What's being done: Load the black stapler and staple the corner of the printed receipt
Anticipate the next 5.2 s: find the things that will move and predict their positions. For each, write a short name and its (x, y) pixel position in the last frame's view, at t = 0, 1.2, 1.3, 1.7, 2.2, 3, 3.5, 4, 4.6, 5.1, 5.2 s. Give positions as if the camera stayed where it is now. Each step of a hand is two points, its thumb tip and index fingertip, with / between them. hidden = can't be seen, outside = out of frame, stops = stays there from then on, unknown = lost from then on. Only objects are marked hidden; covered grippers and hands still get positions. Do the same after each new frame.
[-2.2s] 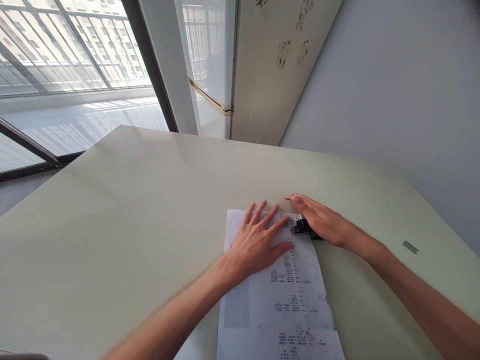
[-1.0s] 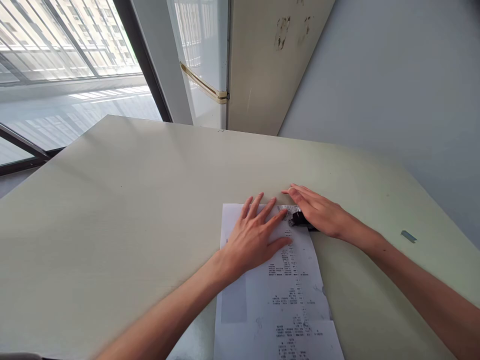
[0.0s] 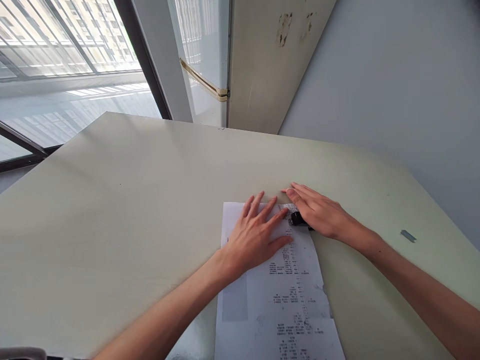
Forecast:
black stapler: (299, 219) (292, 220) (292, 220) (297, 219) (304, 220) (308, 194) (297, 193) (302, 186) (302, 186) (263, 206) (257, 209)
printed paper receipt: (274, 285) (274, 285) (274, 285) (274, 285) (260, 284) (253, 270) (254, 267) (275, 259) (276, 260) (296, 244) (304, 238)
left hand: (292, 240)/(289, 210) (291, 240)/(290, 206) (290, 242)/(290, 205) (283, 240)/(280, 208) (275, 237)/(276, 204) (271, 235)/(279, 202) (275, 229)/(280, 221) (270, 209)/(285, 200) (237, 171)/(236, 175) (265, 217)/(258, 219) (269, 216)/(266, 213)
right hand: (289, 191)/(284, 192) (283, 196)/(278, 189) (282, 197)/(277, 189) (287, 193)/(280, 190) (310, 202)/(289, 204) (328, 182)/(309, 193) (316, 186)/(303, 187) (310, 203)/(308, 205) (299, 209)/(291, 209) (322, 186)/(310, 188) (327, 181)/(319, 184)

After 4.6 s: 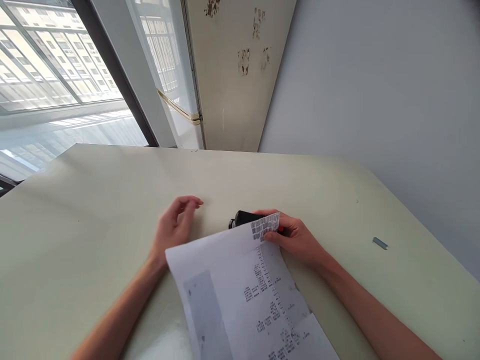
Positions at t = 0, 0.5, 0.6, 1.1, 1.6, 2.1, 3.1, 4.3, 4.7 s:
black stapler: (251, 218) (228, 236) (223, 239) (223, 222) (210, 207) (213, 208) (241, 226) (241, 228) (247, 230)
printed paper receipt: (244, 297) (268, 274) (279, 265) (285, 246) (300, 240) (314, 232) (319, 235) stops
left hand: (197, 203)/(200, 205) (230, 249)/(225, 251) (234, 247)/(233, 243) (212, 224)/(204, 223) (201, 210)/(189, 218) (203, 212)/(193, 218) (229, 231)/(221, 230) (215, 234)/(215, 230) (212, 229)/(212, 222)
right hand: (263, 236)/(257, 236) (286, 208)/(279, 209) (293, 202)/(289, 204) (290, 207)/(294, 189) (292, 204)/(301, 188) (307, 199)/(313, 185) (268, 225)/(258, 222) (262, 228)/(258, 224) (254, 238)/(259, 233)

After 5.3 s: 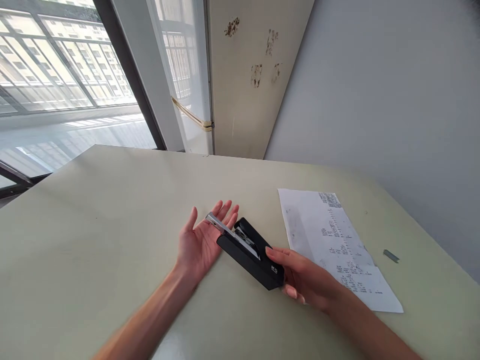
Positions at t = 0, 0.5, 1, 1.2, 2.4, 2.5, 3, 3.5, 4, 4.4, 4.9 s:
black stapler: (251, 254) (265, 233) (265, 227) (265, 229) (205, 183) (205, 176) stops
long staple strip: (391, 256) (391, 256) (391, 256) (391, 256) (391, 256) (391, 256) (391, 256) (391, 256) (391, 256) (377, 245) (359, 231)
short staple strip: (225, 227) (220, 226) hidden hidden (210, 229) (210, 229) (213, 233) (297, 225) (379, 229) (377, 234) (377, 234)
left hand: (201, 208)/(220, 201) (206, 210)/(220, 203) (231, 224)/(228, 199) (247, 244)/(249, 214) (189, 210)/(206, 202) (190, 210)/(208, 203) (195, 209)/(215, 203) (195, 207)/(215, 201) (200, 203)/(215, 197) stops
right hand: (263, 250)/(265, 269) (277, 234)/(275, 255) (273, 239)/(277, 234) (272, 240)/(277, 236) (217, 184)/(218, 173) (220, 188)/(218, 172) (217, 237)/(213, 230) (305, 231)/(296, 224) (384, 234)/(377, 228) (387, 245)/(378, 230) (368, 237)/(364, 232)

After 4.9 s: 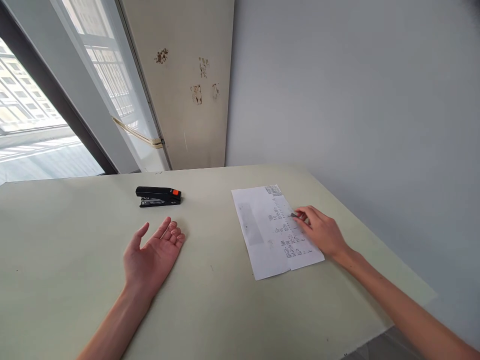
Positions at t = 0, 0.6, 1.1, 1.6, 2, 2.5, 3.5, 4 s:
long staple strip: (295, 215) (274, 210) (272, 213) (269, 214) stops
right hand: (297, 219)/(296, 215) (279, 206)/(276, 206) (276, 209)/(273, 211) (268, 216)/(270, 212) (268, 216)/(270, 214) stops

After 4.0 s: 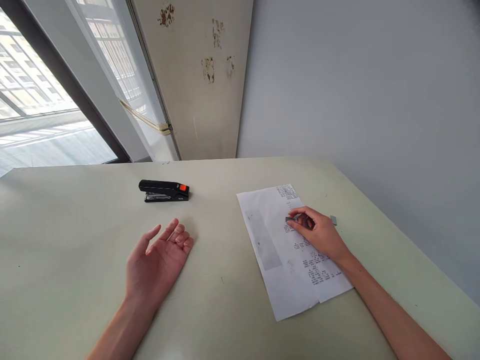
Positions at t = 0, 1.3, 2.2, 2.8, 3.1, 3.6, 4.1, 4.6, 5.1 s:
black stapler: (164, 191) (164, 191) (164, 191) (164, 191) (164, 191) (164, 191) (172, 189) (247, 219) (266, 242)
printed paper receipt: (289, 247) (252, 280) (239, 286) (161, 297) (142, 291) (150, 288) stops
long staple strip: (291, 219) (166, 252) stops
left hand: (163, 231)/(171, 222) (227, 265)/(227, 240) (216, 263)/(218, 240) (138, 268)/(137, 245) (122, 258)/(121, 240) (163, 196)/(160, 177) (175, 191)/(171, 183) (250, 222)/(244, 214) (268, 248)/(265, 240)
right hand: (289, 221)/(291, 219) (290, 221)/(287, 224) (288, 226)/(284, 228) (287, 229)/(283, 230) (286, 230)/(282, 231) (286, 231)/(282, 233) (286, 232)/(282, 233) (288, 227)/(284, 228) (287, 226)/(281, 228)

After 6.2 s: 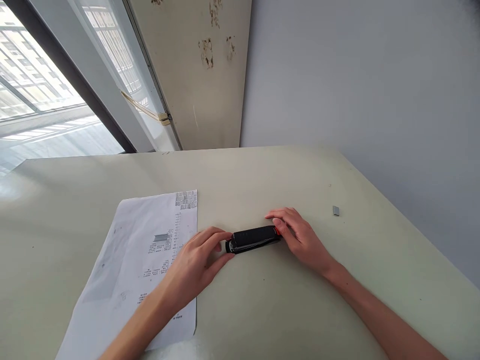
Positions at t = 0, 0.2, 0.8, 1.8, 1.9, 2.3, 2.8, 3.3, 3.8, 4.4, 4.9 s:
black stapler: (253, 239) (253, 239) (255, 239) (262, 232) (262, 233) (262, 233) (262, 233) (259, 239) (255, 246) (255, 246) (255, 256)
long staple strip: (161, 238) (161, 238) (161, 238) (161, 238) (161, 238) (163, 239) (173, 239) (188, 247) (207, 254) (213, 256) (219, 275)
left hand: (232, 252)/(234, 242) (231, 250)/(231, 246) (231, 251)/(230, 247) (157, 241)/(157, 231) (161, 247)/(157, 232) (162, 244)/(163, 241) (171, 245)/(176, 238) (184, 252)/(191, 245) (205, 259)/(210, 252) (208, 262)/(213, 254) (209, 281)/(214, 277)
right hand: (277, 221)/(266, 222) (276, 219)/(267, 221) (265, 242)/(263, 234) (271, 238)/(270, 229) (270, 238)/(270, 229) (270, 238)/(269, 230) (270, 238)/(269, 230) (268, 245)/(266, 237) (266, 252)/(261, 243) (266, 253)/(261, 244) (267, 258)/(260, 247)

